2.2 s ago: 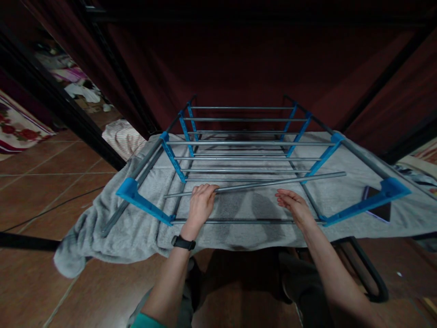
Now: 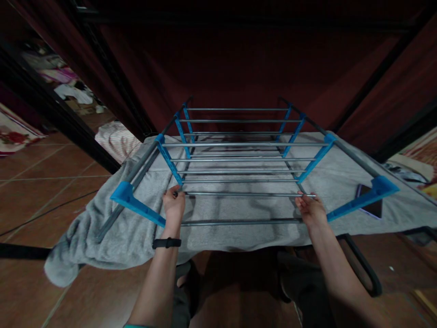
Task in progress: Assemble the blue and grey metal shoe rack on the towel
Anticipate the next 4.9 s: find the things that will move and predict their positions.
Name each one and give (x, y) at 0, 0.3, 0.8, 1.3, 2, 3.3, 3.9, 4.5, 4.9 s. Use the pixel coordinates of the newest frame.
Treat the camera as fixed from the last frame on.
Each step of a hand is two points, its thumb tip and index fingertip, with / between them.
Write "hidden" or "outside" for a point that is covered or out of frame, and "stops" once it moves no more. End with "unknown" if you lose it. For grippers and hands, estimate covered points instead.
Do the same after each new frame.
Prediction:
left hand: (181, 193)/(180, 189) (180, 191)/(175, 188) (184, 196)/(181, 191) (195, 195)/(195, 192) (205, 195)/(204, 193) (207, 196)/(205, 194) (209, 196)/(208, 194) (204, 194)/(204, 193) (191, 194)/(197, 192)
right hand: (301, 197)/(311, 194) (301, 197)/(306, 196) (297, 194)/(302, 195) (292, 195)/(297, 194) (286, 195)/(293, 196) (287, 195)/(292, 195) (287, 194)/(292, 195) (289, 194)/(292, 194) (291, 192)/(294, 194)

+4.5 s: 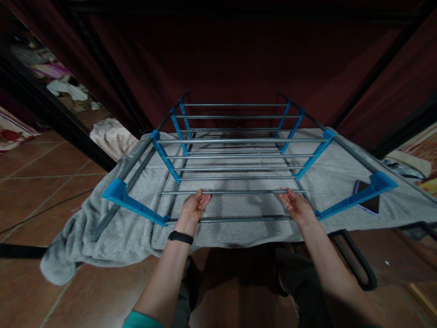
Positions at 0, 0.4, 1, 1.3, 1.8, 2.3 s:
left hand: (201, 192)/(201, 191) (188, 191)/(194, 190) (188, 189)/(192, 190) (200, 191)/(201, 191) (218, 189)/(220, 193) (219, 201)/(225, 195)

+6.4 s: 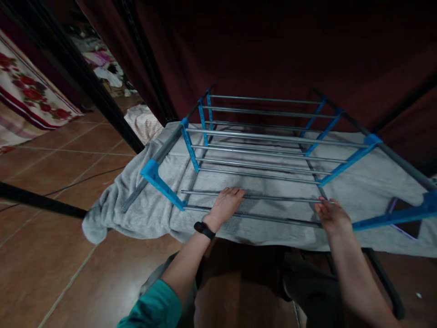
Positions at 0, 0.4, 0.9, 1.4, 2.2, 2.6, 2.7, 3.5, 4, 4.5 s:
grey metal rod: (253, 197) (253, 195) (251, 193) (250, 193) (252, 192) (254, 190) (255, 190) (259, 191) (265, 189) (266, 189)
left hand: (243, 200)/(244, 196) (241, 198)/(242, 196) (241, 196)/(241, 194) (242, 196)/(243, 192) (235, 192)/(239, 191) (227, 188)/(229, 187) (225, 187)/(227, 187) (225, 190)/(228, 190) (214, 184)/(217, 182) (211, 178)/(204, 172)
right hand: (322, 204)/(331, 200) (321, 200)/(330, 198) (321, 198)/(329, 198) (321, 198)/(328, 197) (319, 196)/(323, 197) (323, 198)/(327, 197) (324, 198)/(328, 198) (313, 199)/(315, 196) (321, 200)/(321, 197) (321, 200)/(322, 197)

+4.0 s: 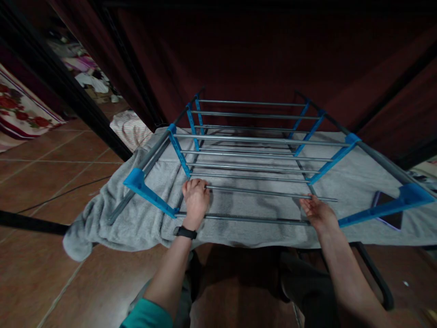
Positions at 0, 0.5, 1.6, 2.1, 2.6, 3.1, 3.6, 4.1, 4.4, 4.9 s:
grey metal rod: (257, 191) (258, 191) (248, 188) (244, 184) (232, 177) (222, 174) (217, 165) (242, 154) (262, 180) (249, 190)
left hand: (206, 189)/(209, 187) (202, 183)/(196, 177) (203, 177)/(201, 178) (212, 173)/(209, 171) (244, 183)/(241, 180) (248, 186)/(246, 182) (240, 185)/(242, 177) (231, 182)/(235, 175) (236, 189)/(245, 179) (225, 194)/(232, 189)
right hand: (312, 199)/(312, 196) (312, 199)/(312, 196) (312, 203)/(315, 199) (312, 203)/(318, 199) (302, 201)/(302, 196) (280, 197)/(277, 196) (273, 200)/(269, 198) (284, 195)/(284, 193) (288, 195)/(287, 193) (294, 195)/(295, 195)

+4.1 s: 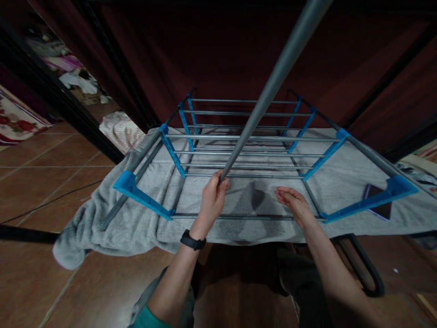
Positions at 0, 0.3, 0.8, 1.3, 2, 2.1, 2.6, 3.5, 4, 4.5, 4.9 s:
grey metal rod: (236, 153) (256, 178) (244, 189) (241, 191) (252, 193) (253, 193) (255, 193) (248, 193) stops
left hand: (226, 182)/(229, 174) (231, 188)/(239, 178) (221, 193)/(228, 188) (220, 195)/(228, 191) (211, 196)/(214, 195) (207, 195)/(210, 196) (206, 196)/(209, 194) (210, 194)/(212, 193) stops
right hand: (279, 192)/(278, 190) (282, 192)/(281, 190) (288, 192)/(290, 191) (298, 188)/(296, 186) (307, 193)/(311, 193) (309, 194)/(312, 193) (307, 192)/(312, 193) (304, 190)/(309, 193) (304, 191)/(309, 191) (304, 187)/(311, 194) (305, 188)/(312, 194)

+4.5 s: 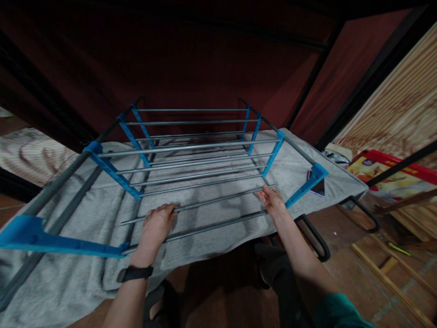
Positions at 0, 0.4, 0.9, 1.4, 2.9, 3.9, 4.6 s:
left hand: (174, 213)/(178, 209) (173, 214)/(176, 211) (168, 218)/(177, 215) (171, 218)/(178, 217) (178, 217)/(183, 215) (149, 211)/(141, 206) (139, 210)/(129, 209)
right hand: (262, 185)/(269, 190) (263, 185)/(269, 190) (272, 189)/(273, 189) (266, 191)/(266, 189) (268, 194)/(268, 189) (266, 191)/(266, 189) (259, 189)/(261, 188)

